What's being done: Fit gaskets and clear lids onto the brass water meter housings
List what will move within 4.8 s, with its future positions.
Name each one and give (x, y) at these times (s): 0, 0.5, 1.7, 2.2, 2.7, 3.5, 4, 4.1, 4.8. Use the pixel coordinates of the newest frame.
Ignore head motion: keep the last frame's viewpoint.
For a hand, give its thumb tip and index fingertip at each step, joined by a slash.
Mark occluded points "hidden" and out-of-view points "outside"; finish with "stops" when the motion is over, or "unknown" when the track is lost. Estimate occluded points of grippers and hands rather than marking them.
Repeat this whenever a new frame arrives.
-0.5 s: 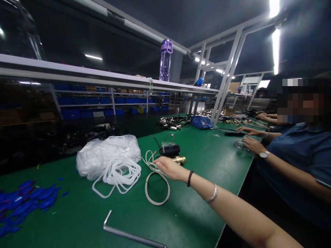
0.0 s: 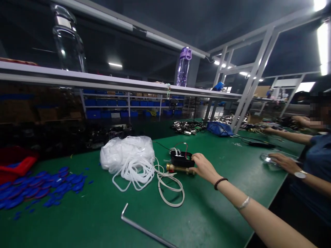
brass water meter with black housing: (182, 163) (184, 197) (153, 197) stops
clear lid with circuit board: hidden (221, 228) outside outside outside outside outside outside outside
white rubber gasket: hidden hidden (124, 185) outside outside outside outside outside (156, 209)
right hand: (187, 165)/(189, 163) (178, 188)/(181, 193) (162, 180)/(161, 185) outside/(174, 198) outside outside outside/(185, 246) outside (171, 192)/(168, 191)

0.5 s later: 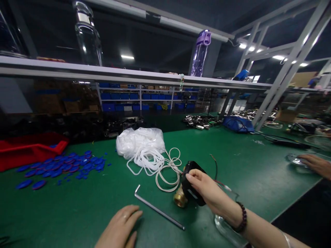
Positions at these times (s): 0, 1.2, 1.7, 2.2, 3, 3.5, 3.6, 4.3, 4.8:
brass water meter with black housing: (192, 185) (162, 182) stops
clear lid with circuit board: (228, 215) (179, 245) (179, 245) (179, 245) outside outside outside (165, 228) (165, 228)
white rubber gasket: hidden (137, 169) (141, 214) outside outside (178, 244) (179, 245) (166, 190) (165, 178)
left hand: (136, 233)/(149, 211) (137, 177)/(134, 180) (116, 234)/(118, 232) outside outside/(152, 217) outside/(158, 221) (165, 245)/(159, 221) (151, 193)/(155, 193) (149, 173)/(151, 169)
right hand: (187, 176)/(190, 181) (171, 168)/(170, 173) (182, 233)/(182, 183) outside (198, 233)/(192, 235) (203, 231)/(190, 225) (203, 231)/(191, 227) (180, 179)/(177, 178) (176, 169)/(172, 167)

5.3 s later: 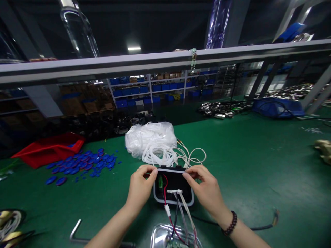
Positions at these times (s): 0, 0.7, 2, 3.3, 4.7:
brass water meter with black housing: (174, 186) (173, 186) (173, 190) (166, 202) (166, 202)
clear lid with circuit board: (175, 238) (175, 238) (175, 238) outside (216, 243)
white rubber gasket: (174, 187) (173, 186) (173, 191) (166, 202) (166, 202)
left hand: (156, 169)/(158, 172) (162, 168)/(162, 163) (135, 234)/(142, 210) outside (153, 223)/(158, 231)
right hand: (185, 172)/(186, 175) (180, 167)/(176, 163) (187, 197)/(182, 170) outside/(204, 220) outside/(201, 216)

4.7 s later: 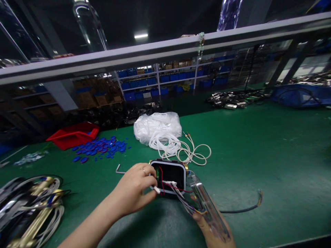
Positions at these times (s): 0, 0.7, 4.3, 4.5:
brass water meter with black housing: (168, 177) (168, 177) (174, 222) (172, 200)
clear lid with circuit board: (207, 205) (196, 215) hidden (168, 173)
white rubber gasket: (168, 177) (168, 177) hidden (172, 204)
left hand: (156, 188)/(161, 194) (159, 177)/(158, 173) (159, 206)/(166, 194) (157, 180)/(165, 173)
right hand: (195, 211)/(197, 187) (197, 214)/(193, 196) unknown

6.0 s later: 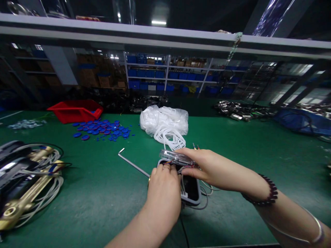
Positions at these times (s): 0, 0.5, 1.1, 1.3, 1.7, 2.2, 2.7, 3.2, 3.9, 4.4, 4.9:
clear lid with circuit board: (178, 158) (179, 164) (177, 164) (178, 165) (178, 166) (178, 165) (177, 165) (177, 164) (175, 166) (173, 167) (173, 170)
left hand: (175, 175)/(176, 171) (177, 183)/(178, 175) (169, 182)/(172, 173) (171, 184)/(168, 170) (163, 179)/(165, 180) (169, 181)/(167, 178) (180, 190)/(172, 177) (160, 174)/(162, 177) (159, 170)/(165, 170) (170, 169)/(165, 168) (174, 180)/(163, 154)
right hand: (184, 171)/(172, 157) (185, 169)/(172, 160) (186, 171)/(173, 163) (186, 171)/(174, 164) (187, 173)/(174, 164) (187, 173)/(174, 163) (187, 173)/(174, 163) (188, 172)/(174, 163) (190, 169)/(179, 171) (188, 173)/(174, 169) (189, 176)/(172, 166)

